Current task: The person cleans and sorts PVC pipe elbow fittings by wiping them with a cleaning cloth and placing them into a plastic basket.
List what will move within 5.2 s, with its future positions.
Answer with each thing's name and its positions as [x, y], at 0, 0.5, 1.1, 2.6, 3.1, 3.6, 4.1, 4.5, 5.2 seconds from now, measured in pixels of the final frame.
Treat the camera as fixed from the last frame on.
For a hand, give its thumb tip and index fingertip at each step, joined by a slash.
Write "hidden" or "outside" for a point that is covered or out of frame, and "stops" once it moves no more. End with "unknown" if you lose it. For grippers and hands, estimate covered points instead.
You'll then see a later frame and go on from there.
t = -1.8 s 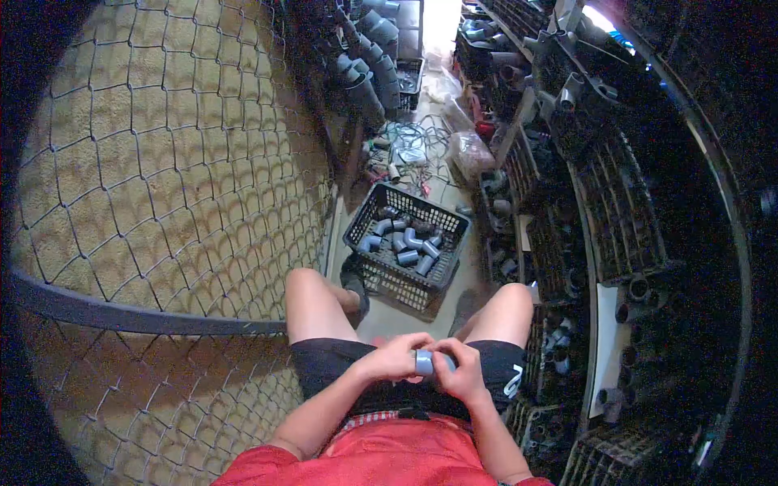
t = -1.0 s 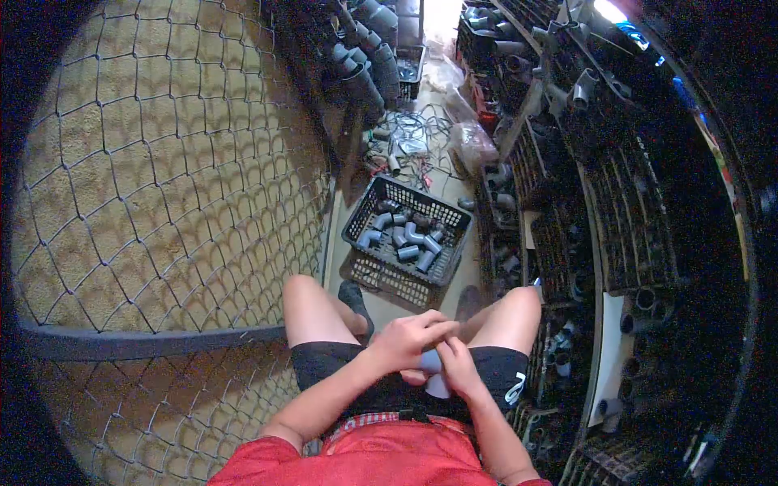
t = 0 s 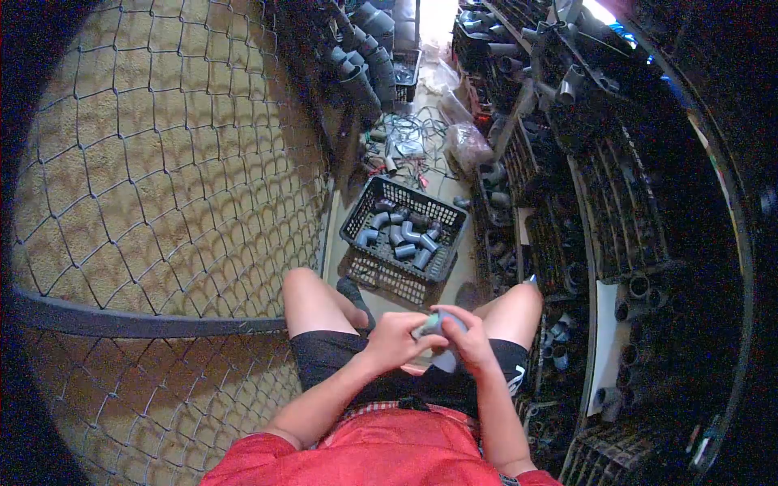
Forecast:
pale green cleaning cloth: [423, 340] [432, 345] [413, 347] [425, 338] [410, 271] [413, 298] [419, 308] stops
gray PVC elbow fitting: [449, 330] [454, 326] [436, 333] [452, 310] [396, 240] [393, 234] stops
left hand: [444, 342]/[434, 333] [434, 350]/[451, 330] [416, 333]/[415, 324] [447, 325]/[442, 328] [406, 252]/[410, 255] [422, 287]/[424, 289] [429, 297]/[429, 300] stops
right hand: [443, 322]/[431, 314] [481, 303]/[461, 296] [453, 334]/[439, 333] [461, 324]/[468, 301] [644, 374]/[663, 371] [629, 376]/[647, 369] [639, 394]/[647, 387] [637, 393]/[642, 388] [629, 394]/[633, 389]

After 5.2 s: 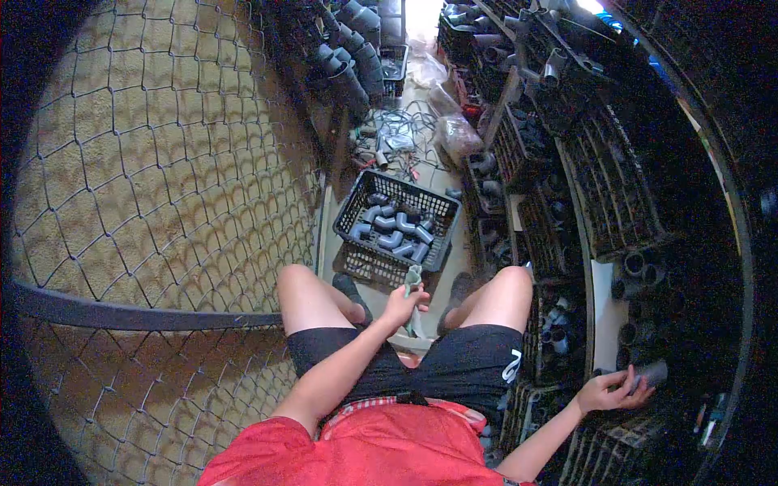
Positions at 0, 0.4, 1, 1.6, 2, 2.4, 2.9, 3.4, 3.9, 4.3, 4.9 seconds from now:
pale green cleaning cloth: [415, 298] [573, 355] [592, 370] [487, 299] [424, 307] [457, 330] [427, 350] [435, 346] [410, 303] [428, 333] [451, 390]
gray PVC elbow fitting: [602, 375] [602, 375] [607, 377] [530, 306] [458, 301] [459, 321] [446, 350] [451, 345] [452, 344] [445, 334] [448, 362]
gray PVC elbow fitting: [648, 374] [646, 371] [631, 376] [619, 347] [621, 341] stops
left hand: [424, 288]/[424, 288] [569, 367]/[579, 344] [594, 382]/[594, 357] [498, 299]/[495, 283] [432, 297]/[426, 280] [461, 344]/[468, 314] [449, 369]/[443, 370] [439, 364]/[428, 352] [424, 323]/[425, 305] [422, 346]/[426, 326] [442, 386]/[436, 389]
right hand: [632, 372]/[636, 366] [631, 384]/[641, 379] [631, 402]/[639, 394] [623, 345]/[643, 343] [623, 343]/[649, 346] [471, 304]/[464, 294] [441, 332]/[431, 316] [449, 312]/[441, 312] [456, 312]/[445, 310] [444, 315]/[449, 298] [467, 351]/[448, 336]

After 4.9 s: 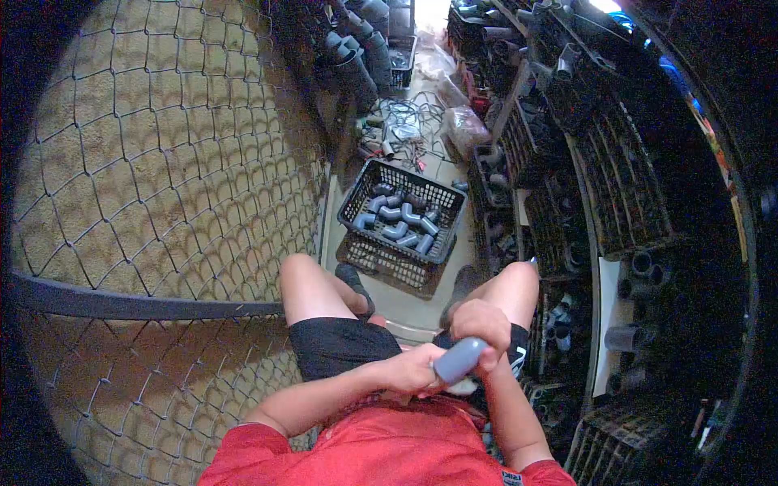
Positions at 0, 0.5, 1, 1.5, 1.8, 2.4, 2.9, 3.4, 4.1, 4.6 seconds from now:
pale green cleaning cloth: [457, 385] [430, 347] [443, 333] [422, 340] [431, 360] [430, 346] [440, 325] [436, 318] [427, 346] [379, 297]
gray PVC elbow fitting: [461, 357] [456, 315] [454, 338] [439, 331] [449, 351] [441, 316] [445, 342] [445, 323] [453, 357] [431, 255]
left hand: [448, 381]/[442, 384] [438, 349]/[438, 346] [428, 349]/[427, 331] [431, 340]/[431, 332] [443, 361]/[440, 363] [428, 338]/[427, 328] [436, 344]/[446, 323] [439, 333]/[441, 317] [433, 364]/[439, 338] [389, 294]/[390, 289]
right hand: [476, 345]/[456, 329] [450, 309]/[454, 290] [453, 308]/[443, 297] [454, 314]/[451, 317] [465, 335]/[455, 333] [461, 301]/[448, 294] [452, 312]/[438, 314] [459, 308]/[438, 311] [446, 322]/[425, 339] [443, 247]/[428, 251]

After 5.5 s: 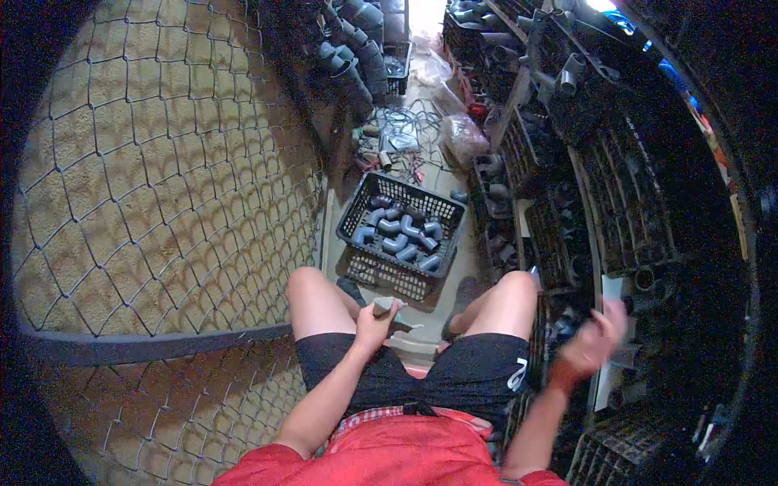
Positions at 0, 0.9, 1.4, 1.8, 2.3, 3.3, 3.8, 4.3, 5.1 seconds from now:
pale green cleaning cloth: [388, 310] [432, 327] [411, 361] [426, 361] [413, 383] [452, 356] [467, 365] [449, 362] [442, 357]
gray PVC elbow fitting: [625, 355] [566, 343] [459, 337] [460, 343] [439, 371] [476, 336] [480, 340] [466, 341] [455, 344]
left hand: [397, 305]/[396, 306] [440, 338]/[446, 319] [431, 351]/[405, 332] [445, 374]/[435, 347] [446, 363]/[445, 333] [448, 385]/[461, 336] [449, 364]/[478, 327] [447, 360]/[450, 336] [444, 360]/[439, 348]
right hand: [586, 326]/[596, 309] [573, 336]/[581, 321] [468, 323]/[462, 314] [476, 323]/[466, 317] [441, 359]/[450, 348] [467, 344]/[487, 304] [488, 316]/[486, 297] [495, 314]/[483, 304] [457, 319]/[456, 316]

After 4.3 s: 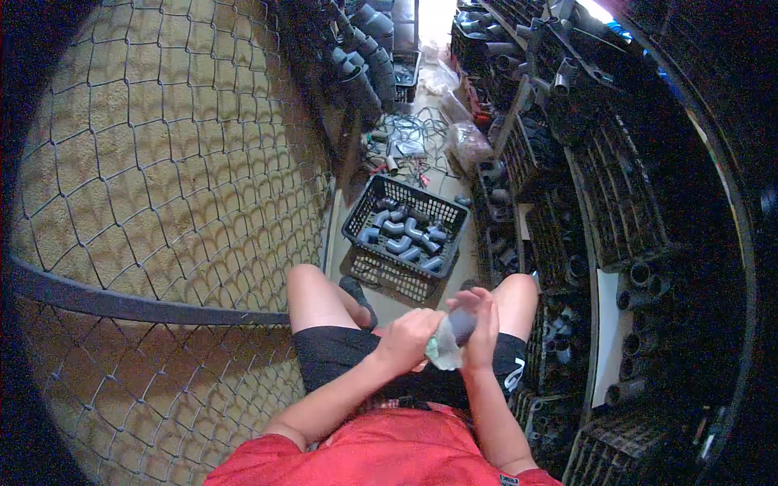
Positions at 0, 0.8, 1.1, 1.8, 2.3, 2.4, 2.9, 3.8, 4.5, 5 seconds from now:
pale green cleaning cloth: [444, 346] [438, 341] [433, 352] [411, 272] [401, 251] [406, 250] [410, 250] [413, 314] [430, 278] [430, 323]
black plastic basket: [405, 228] [405, 228] [405, 228] [405, 228] [405, 228] [405, 228] [406, 221] [402, 256] stops
gray PVC elbow fitting: [461, 326] [449, 328] [441, 344] [418, 266] [414, 254] [415, 250] [405, 282] stops
gray PVC elbow fitting: [625, 391] [625, 391] [625, 391] [625, 391] [625, 362] [625, 356] [624, 332] [629, 349] [632, 359] [464, 334]
left hand: [442, 345]/[445, 319] [439, 345]/[434, 333] [444, 369]/[452, 342] [415, 274]/[412, 282] [410, 258]/[409, 267] [410, 257]/[407, 265] [408, 253]/[403, 256] [406, 307]/[404, 303] [421, 279]/[421, 269] [449, 347]/[449, 325]
right hand: [489, 297]/[478, 289] [452, 300]/[450, 298] [461, 310]/[456, 313] [623, 321]/[634, 312] [621, 343]/[634, 327] [620, 345]/[633, 329] [629, 328]/[626, 329] [630, 349]/[632, 348] [622, 371]/[627, 367] [471, 347]/[477, 337]

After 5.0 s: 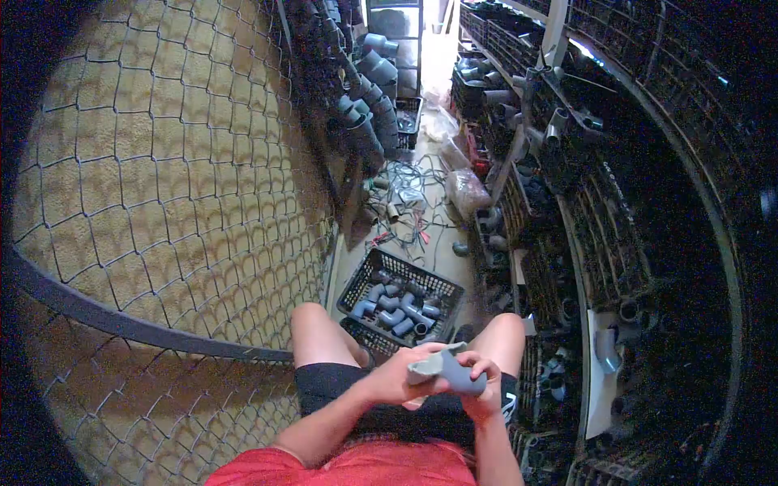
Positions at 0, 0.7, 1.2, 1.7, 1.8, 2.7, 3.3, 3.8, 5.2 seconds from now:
pale green cleaning cloth: [428, 364] [413, 392] [421, 387] [434, 397] [419, 381] [431, 343] [428, 357] [402, 344] [396, 334]
gray PVC elbow fitting: [459, 374] [455, 379] [444, 370] [438, 381] [436, 385] [451, 364] [447, 367] [416, 377] hidden
left hand: [446, 386]/[445, 367] [426, 414]/[442, 397] [438, 416]/[438, 399] [445, 418]/[450, 404] [426, 401]/[441, 392] [439, 377]/[446, 350] [436, 380]/[432, 373] [417, 371]/[423, 359] [400, 330]/[392, 334]
right hand: [466, 386]/[472, 377] [465, 381]/[462, 364] [490, 354]/[482, 356] [450, 363]/[441, 364] [449, 373]/[443, 367] [467, 342]/[458, 332] [450, 351]/[451, 335] [424, 368]/[435, 334] [602, 352]/[618, 335]

